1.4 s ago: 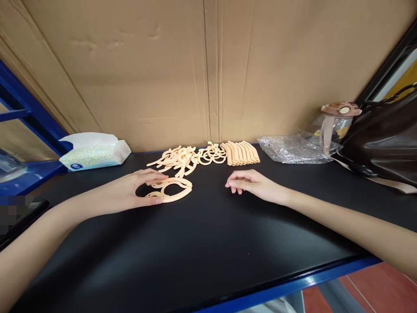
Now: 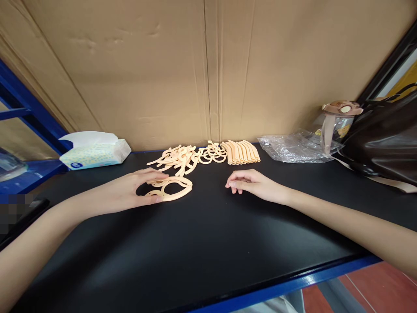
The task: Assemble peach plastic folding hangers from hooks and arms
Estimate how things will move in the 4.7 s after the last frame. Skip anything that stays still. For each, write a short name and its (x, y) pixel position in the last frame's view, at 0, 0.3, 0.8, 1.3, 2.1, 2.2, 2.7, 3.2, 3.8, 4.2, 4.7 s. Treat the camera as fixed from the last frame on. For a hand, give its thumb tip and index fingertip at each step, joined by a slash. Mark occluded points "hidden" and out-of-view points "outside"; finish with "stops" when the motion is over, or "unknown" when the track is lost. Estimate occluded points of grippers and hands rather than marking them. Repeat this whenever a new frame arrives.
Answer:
peach S-curved hanger arm: hidden hidden hidden (179, 168) (220, 187) stops
left hand: (164, 195)/(171, 177) (165, 195)/(172, 177) (171, 172)/(170, 168) (187, 170)/(179, 176) (213, 188)/(205, 195) (214, 188)/(205, 197) (211, 184)/(205, 193) (175, 164)/(171, 167) (182, 167)/(179, 169) (183, 167)/(180, 170) (175, 161)/(173, 166)
right hand: (228, 184)/(227, 189) (228, 185)/(227, 190) (230, 187)/(229, 191) (230, 188)/(229, 192) (234, 177)/(231, 166) (233, 179)/(230, 169) (233, 180)/(230, 174) stops

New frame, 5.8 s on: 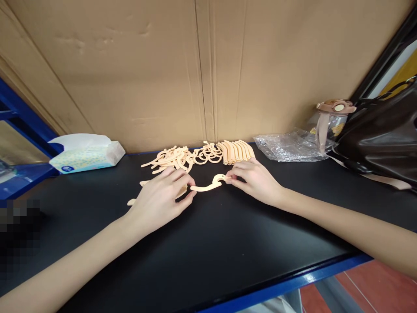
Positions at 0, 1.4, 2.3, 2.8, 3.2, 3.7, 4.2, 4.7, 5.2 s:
peach plastic hanger hook: hidden hidden hidden hidden hidden (210, 146) (206, 144) (205, 162) (208, 213)
left hand: (194, 191)/(191, 191) (198, 200)/(205, 189) (202, 204)/(213, 194) (210, 225)/(224, 215) (209, 225)/(223, 215) (209, 224)/(224, 214) (209, 224)/(223, 214) (198, 204)/(207, 201) (199, 202)/(208, 192)
right hand: (227, 179)/(229, 181) (228, 180)/(228, 183) (227, 180)/(227, 183) (226, 166)/(224, 168) (218, 148)/(216, 150) (217, 148)/(214, 151) (211, 146)/(212, 150) (210, 166)/(213, 170) (222, 215)/(222, 218)

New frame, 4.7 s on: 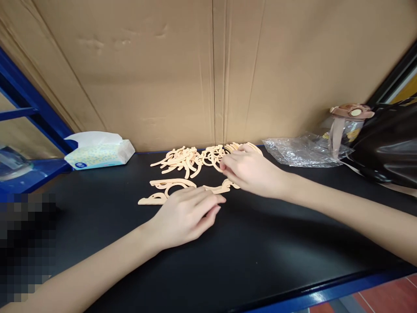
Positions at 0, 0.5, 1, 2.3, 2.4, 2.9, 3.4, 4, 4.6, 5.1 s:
peach plastic hanger hook: (221, 163) (225, 217) (220, 232) (212, 208) (213, 206) (223, 232) (222, 232) (222, 233) (221, 233) (213, 233)
long peach hanger arm: hidden hidden hidden (261, 153) (261, 153) (262, 154) (263, 154) (266, 152) (273, 150) (248, 169)
left hand: (216, 207)/(224, 204) (217, 205)/(226, 195) (222, 221)/(219, 217) (240, 253)/(243, 250) (236, 249)/(240, 245) (223, 221)/(226, 223) (222, 221)/(223, 225) (222, 222)/(222, 225) (222, 222)/(221, 224) (214, 199)/(220, 179)
right hand: (227, 168)/(228, 173) (240, 220)/(240, 223) (234, 236)/(239, 238) (262, 154)/(258, 151) (261, 155)/(257, 154) (263, 156)/(264, 153) (264, 157)/(264, 153) (272, 155)/(267, 147) (270, 155)/(268, 148) (258, 170)/(246, 162)

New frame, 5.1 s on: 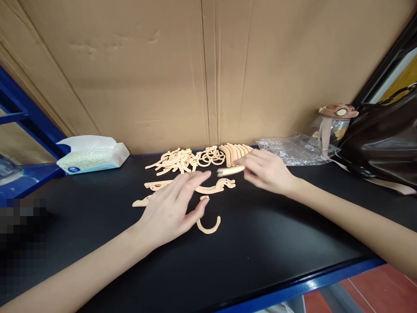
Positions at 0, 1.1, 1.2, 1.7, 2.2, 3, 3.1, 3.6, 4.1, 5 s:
peach plastic hanger hook: (204, 230) (204, 230) (204, 230) (204, 230) (204, 230) (204, 230) (204, 230) (204, 230) (203, 238) (222, 238)
long peach hanger arm: (237, 169) (235, 195) (237, 195) (229, 196) stops
long peach hanger arm: (256, 155) (256, 155) (256, 155) (256, 154) (265, 159) (230, 204) (232, 210) (239, 209) (238, 205) (227, 205)
left hand: (204, 197)/(209, 179) (207, 203)/(212, 201) (207, 203)/(211, 202) (208, 204)/(212, 204) (207, 205)/(211, 205) (208, 205)/(210, 195) (211, 211)/(210, 208) (207, 210)/(189, 219) (197, 212)/(186, 223) (219, 227)/(208, 241)
right hand: (247, 169)/(236, 162) (240, 196)/(242, 197) (237, 193)/(241, 192) (257, 152)/(254, 148) (262, 155)/(265, 156) (246, 208)/(237, 207) (248, 214)/(239, 214) (256, 212)/(255, 210) (237, 210)/(248, 206) (231, 215)/(236, 216)

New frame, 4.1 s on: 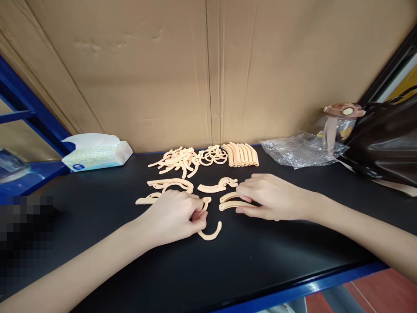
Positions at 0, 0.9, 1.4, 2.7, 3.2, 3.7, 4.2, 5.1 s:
peach plastic hanger hook: (205, 237) (225, 238) (238, 178) (226, 188) (235, 193) (229, 174) stops
long peach hanger arm: (241, 204) (230, 204) (245, 205) (244, 222) (242, 228) (226, 260) (224, 260) (210, 211)
left hand: (200, 211)/(188, 221) (222, 226)/(211, 240) (213, 210)/(218, 205) (210, 209)/(212, 213) (214, 213)/(213, 216) (219, 229)/(217, 224) (216, 217)/(220, 224) (211, 211)/(216, 206)
right hand: (240, 209)/(251, 205) (234, 214)/(239, 215) (236, 192)/(234, 193) (235, 190)/(233, 190) (237, 189)/(235, 184) (239, 187)/(226, 181) (236, 193)/(223, 175) (233, 192)/(226, 192)

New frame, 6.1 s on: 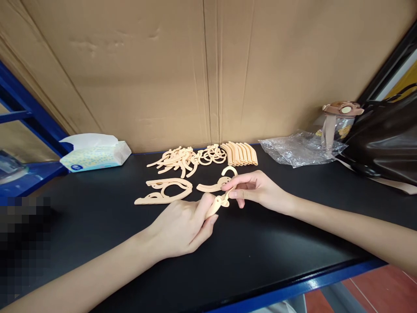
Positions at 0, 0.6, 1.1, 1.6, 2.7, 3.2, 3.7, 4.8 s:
long peach hanger arm: (214, 208) (218, 201) (220, 202) (221, 205) (221, 202) (220, 202) (221, 203) (209, 222)
left hand: (211, 214)/(209, 218) (214, 209)/(208, 213) (216, 210)/(211, 212) (217, 210)/(212, 212) (217, 210)/(213, 208) (219, 209)/(212, 209) (219, 209)/(212, 209) (225, 209)/(225, 216)
right hand: (230, 196)/(223, 193) (234, 188)/(231, 188) (232, 194)/(226, 191) (232, 196)/(228, 196) (231, 194)/(228, 195) (231, 192)/(228, 195) (230, 192)/(230, 198) (228, 201)/(223, 203)

